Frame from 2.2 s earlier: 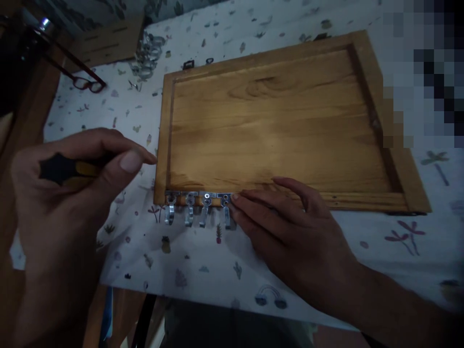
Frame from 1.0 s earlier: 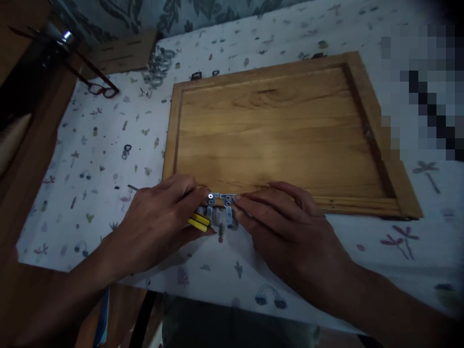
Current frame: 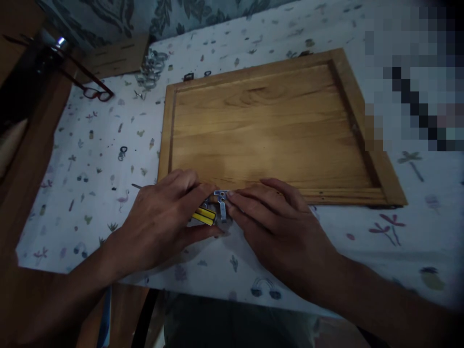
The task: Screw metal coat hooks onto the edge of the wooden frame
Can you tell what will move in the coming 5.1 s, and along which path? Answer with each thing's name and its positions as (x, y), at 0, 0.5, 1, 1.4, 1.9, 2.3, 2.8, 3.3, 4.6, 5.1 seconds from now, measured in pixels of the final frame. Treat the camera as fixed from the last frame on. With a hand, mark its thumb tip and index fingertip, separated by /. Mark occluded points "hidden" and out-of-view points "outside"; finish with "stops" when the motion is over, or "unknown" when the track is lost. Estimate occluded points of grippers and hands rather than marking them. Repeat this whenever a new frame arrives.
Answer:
yellow and black screwdriver: (193, 213) (195, 215) (197, 217) (199, 219) (199, 219) (161, 227) (122, 222) (184, 211) hidden hidden
left hand: (219, 226)/(213, 192) (216, 222)/(213, 194) (219, 219)/(215, 194) (218, 219)/(216, 194) (217, 219)/(217, 194) (200, 225)/(194, 190) (157, 218)/(168, 205) (204, 224)/(197, 190) unknown

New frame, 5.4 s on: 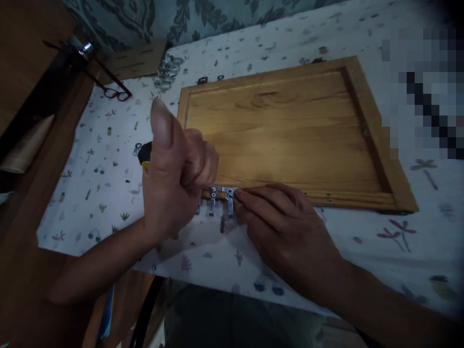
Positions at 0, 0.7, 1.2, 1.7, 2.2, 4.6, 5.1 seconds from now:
yellow and black screwdriver: (146, 158) (176, 154) (197, 146) (205, 143) hidden hidden hidden

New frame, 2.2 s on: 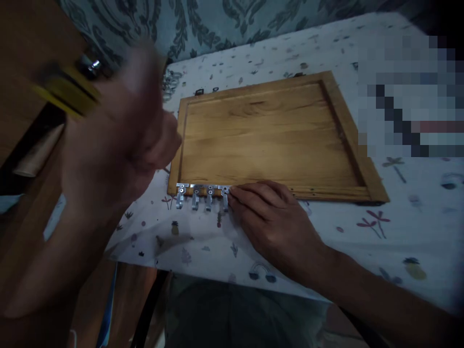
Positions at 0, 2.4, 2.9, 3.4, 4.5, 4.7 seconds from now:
right hand: (239, 209)/(228, 200) (236, 212)/(226, 199) (237, 211)/(225, 199) (239, 210)/(227, 200) (249, 208)/(229, 202) (248, 207)/(228, 202)

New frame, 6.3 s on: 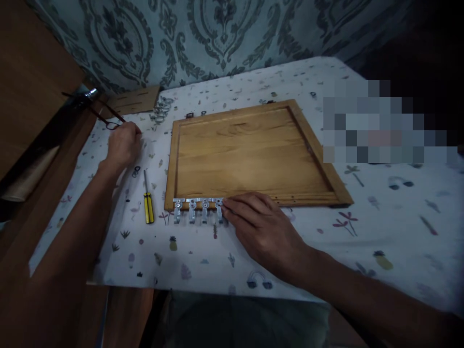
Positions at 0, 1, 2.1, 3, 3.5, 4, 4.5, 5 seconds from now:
left hand: (147, 133)/(142, 135) (221, 203)/(218, 207) (223, 204)/(218, 205) (224, 204)/(216, 205) (225, 205)/(216, 204) (219, 217)/(215, 193) (226, 225)/(216, 201) (222, 224)/(217, 206)

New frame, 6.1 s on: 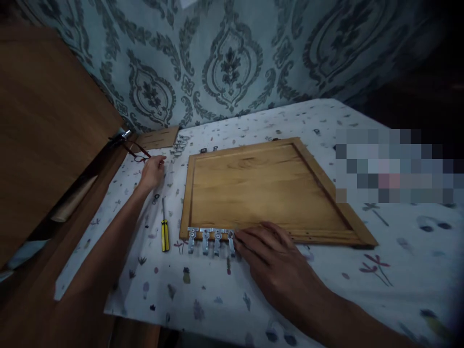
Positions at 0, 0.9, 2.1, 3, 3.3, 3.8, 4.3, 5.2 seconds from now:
small metal screw: hidden hidden (222, 218) (228, 231) (229, 231) stops
left hand: (171, 163)/(167, 158) (171, 167)/(168, 162) (221, 216)/(219, 220) (227, 230)/(223, 235) (228, 229)/(223, 233) (232, 231)/(224, 234) (235, 233)/(224, 234) (149, 233)/(169, 221)
right hand: (252, 252)/(231, 245) (253, 249)/(231, 244) (248, 254)/(232, 245) (245, 256)/(232, 246) (245, 256)/(233, 247) (244, 257)/(232, 245) (245, 255)/(232, 245) (248, 254)/(232, 245)

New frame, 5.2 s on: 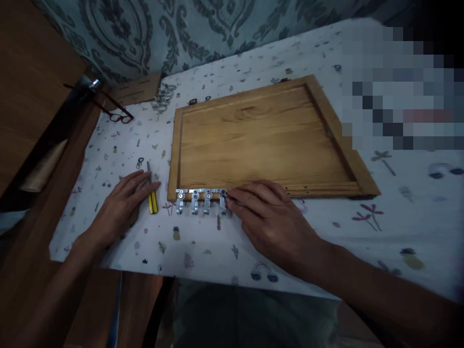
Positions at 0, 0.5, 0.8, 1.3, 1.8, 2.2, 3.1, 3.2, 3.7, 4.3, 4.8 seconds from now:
yellow and black screwdriver: (152, 192) (128, 189) (156, 176) (183, 180) (185, 170) (185, 169) (188, 178) (187, 178) (190, 171) (195, 179) (217, 171)
small metal screw: (223, 194) (223, 194) (223, 194) (223, 194) (222, 194) (222, 195) (223, 194) (222, 194) (222, 194) (228, 194) (235, 195)
left hand: (138, 198)/(158, 185) (124, 192)/(133, 179) (183, 184)/(175, 170) (207, 193)/(208, 180) (207, 183)/(204, 171) (207, 183)/(207, 173) (215, 193)/(211, 177) (215, 194)/(210, 179) (217, 193)/(211, 176) (218, 155)/(210, 147) (252, 105)/(253, 132)

